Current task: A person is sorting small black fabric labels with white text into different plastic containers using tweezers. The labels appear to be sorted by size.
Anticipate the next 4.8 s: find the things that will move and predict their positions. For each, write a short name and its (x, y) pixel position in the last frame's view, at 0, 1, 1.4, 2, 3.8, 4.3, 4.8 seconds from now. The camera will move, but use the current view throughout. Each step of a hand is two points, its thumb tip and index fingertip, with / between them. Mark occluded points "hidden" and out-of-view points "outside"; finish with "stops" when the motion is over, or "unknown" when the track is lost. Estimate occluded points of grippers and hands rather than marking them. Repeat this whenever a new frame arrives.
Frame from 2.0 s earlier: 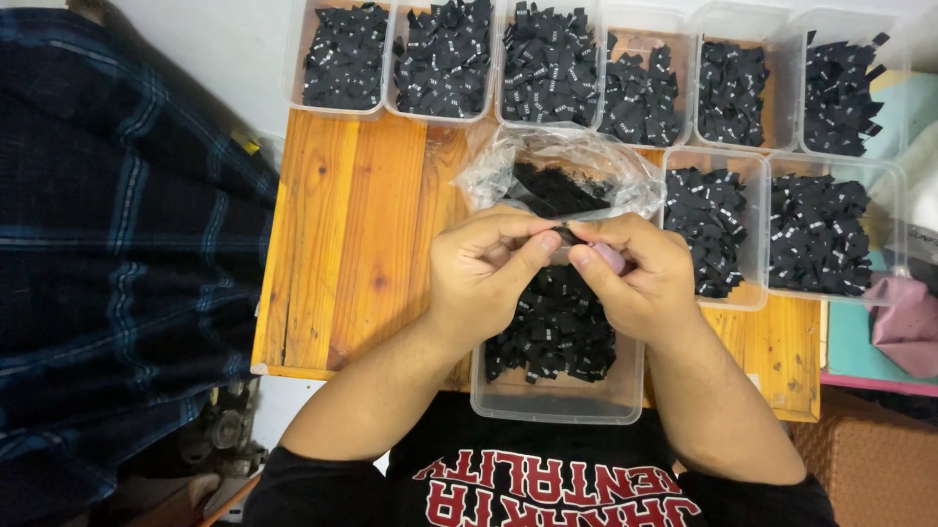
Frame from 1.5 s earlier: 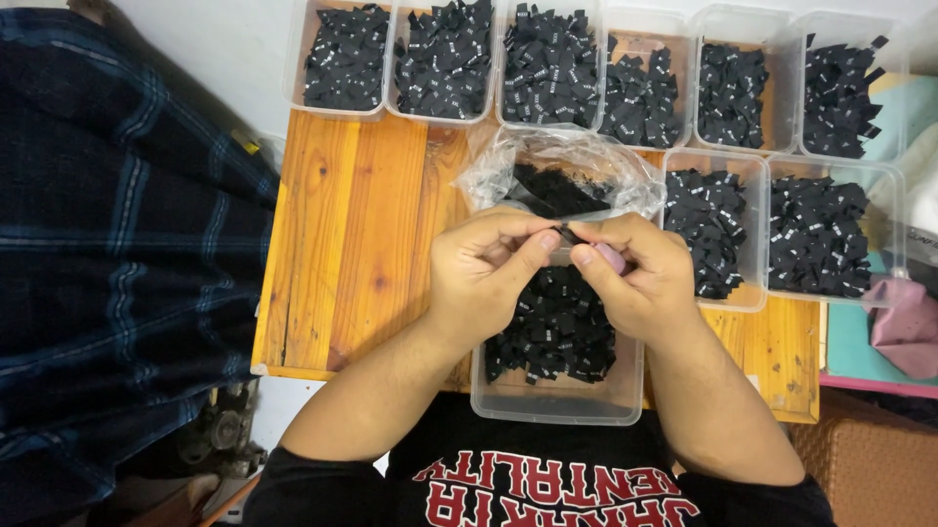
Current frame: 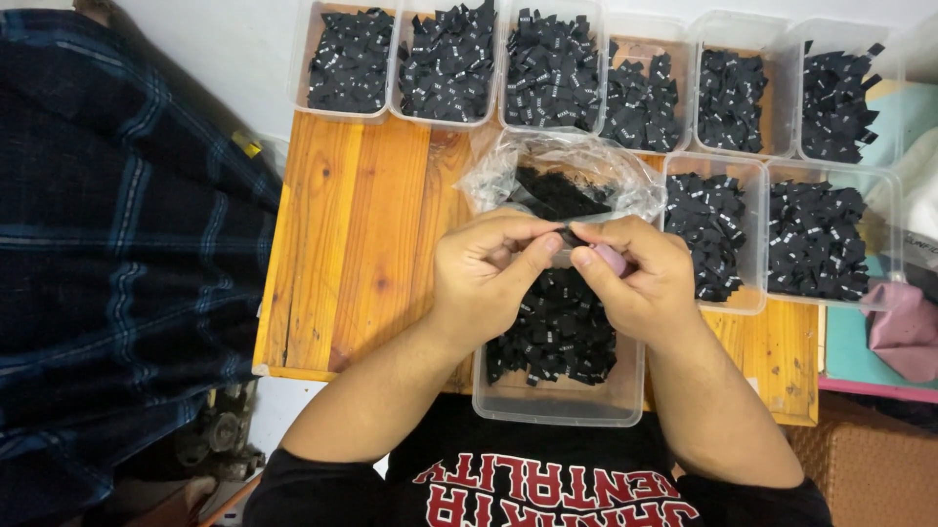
pink-handled tweezer snips: (601, 253) (602, 252) (600, 251) (599, 251) (749, 263) (751, 243) (753, 225)
small black fabric label: (563, 233) (562, 233) (563, 232) (562, 234) (532, 198) hidden hidden
left hand: (558, 233)/(563, 224) (554, 232)/(558, 223) (559, 234)/(563, 225) (558, 233)/(562, 224) (526, 203)/(533, 188) (471, 100)/(456, 75) (574, 270)/(568, 276)
right hand: (576, 247)/(574, 229) (578, 244)/(574, 225) (575, 246)/(574, 229) (572, 241)/(569, 227) (679, 241)/(760, 190) (814, 455)/(842, 500) (714, 212)/(741, 207)

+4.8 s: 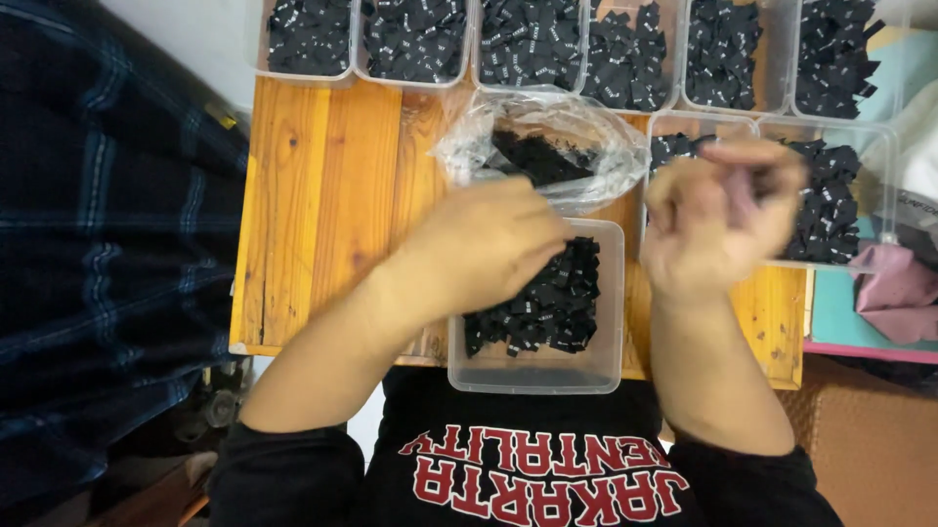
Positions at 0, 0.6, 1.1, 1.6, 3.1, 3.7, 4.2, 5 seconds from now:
pink-handled tweezer snips: (740, 190) (610, 174) (626, 200) (628, 203) (631, 203) (632, 203) (615, 197) (603, 225)
small black fabric label: hidden hidden (559, 245) (567, 199) (572, 202) (574, 202) (557, 188) (563, 205)
left hand: (552, 244)/(548, 250) (527, 265)/(530, 271) (548, 250)/(550, 251) (555, 203)/(558, 205) (562, 204)/(565, 204) (569, 208)/(569, 200) (554, 187)/(558, 180) (557, 201)/(563, 204)
right hand: (699, 177)/(727, 171) (604, 168)/(605, 126) (584, 197)/(588, 164) (581, 199)/(580, 191) (583, 204)/(587, 198) (582, 203)/(586, 198) (617, 205)/(611, 162) (582, 230)/(585, 201)

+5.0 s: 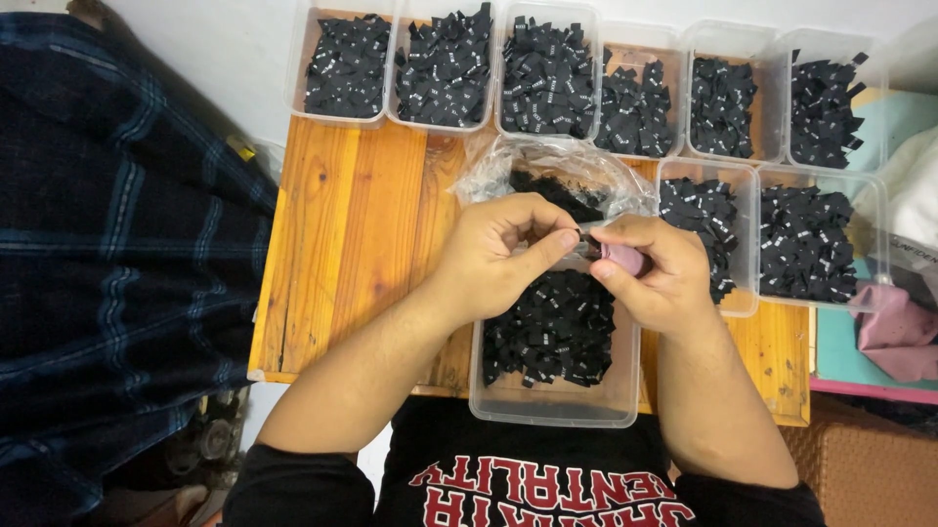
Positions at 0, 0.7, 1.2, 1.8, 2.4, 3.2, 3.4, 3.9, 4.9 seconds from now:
small black fabric label: (579, 233) (580, 234) (572, 224) (570, 219) (575, 220) (576, 221) (576, 221) (578, 223) (571, 216)
left hand: (574, 229)/(579, 232) (575, 234)/(582, 235) (567, 222)/(572, 222) stops

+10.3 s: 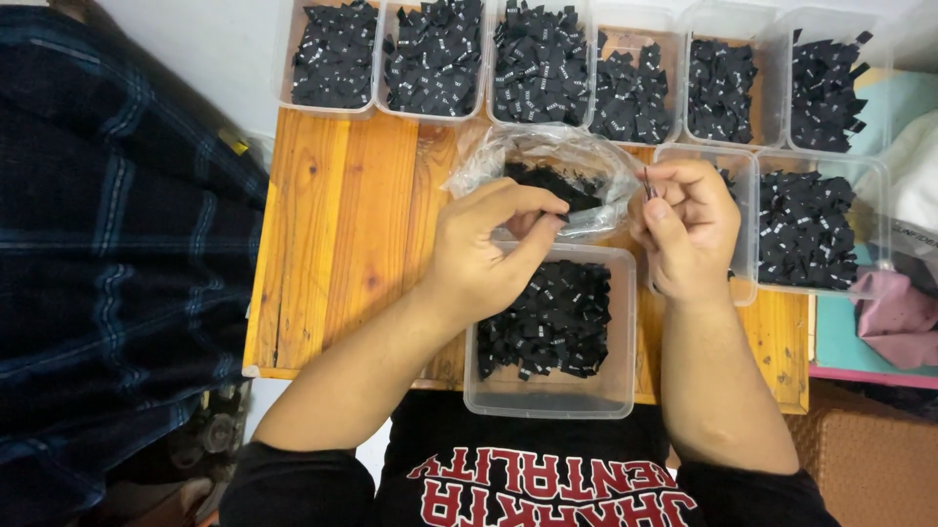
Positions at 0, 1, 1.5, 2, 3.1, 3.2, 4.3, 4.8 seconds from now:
pink-handled tweezer snips: (652, 193) (635, 239) (639, 232) (636, 236) (605, 246) stops
small black fabric label: (561, 217) (579, 236) (585, 228) (579, 231) (561, 228) stops
left hand: (560, 216)/(565, 211) (584, 239)/(588, 204) (574, 234)/(579, 197) (585, 235)/(586, 219) (562, 224)/(564, 230) stops
right hand: (654, 196)/(652, 171) (589, 232)/(591, 228) (600, 228)/(599, 220) (591, 227)/(591, 224) (575, 242)/(573, 224) (576, 241)/(573, 223) (577, 242)/(575, 226) (583, 242)/(580, 229)

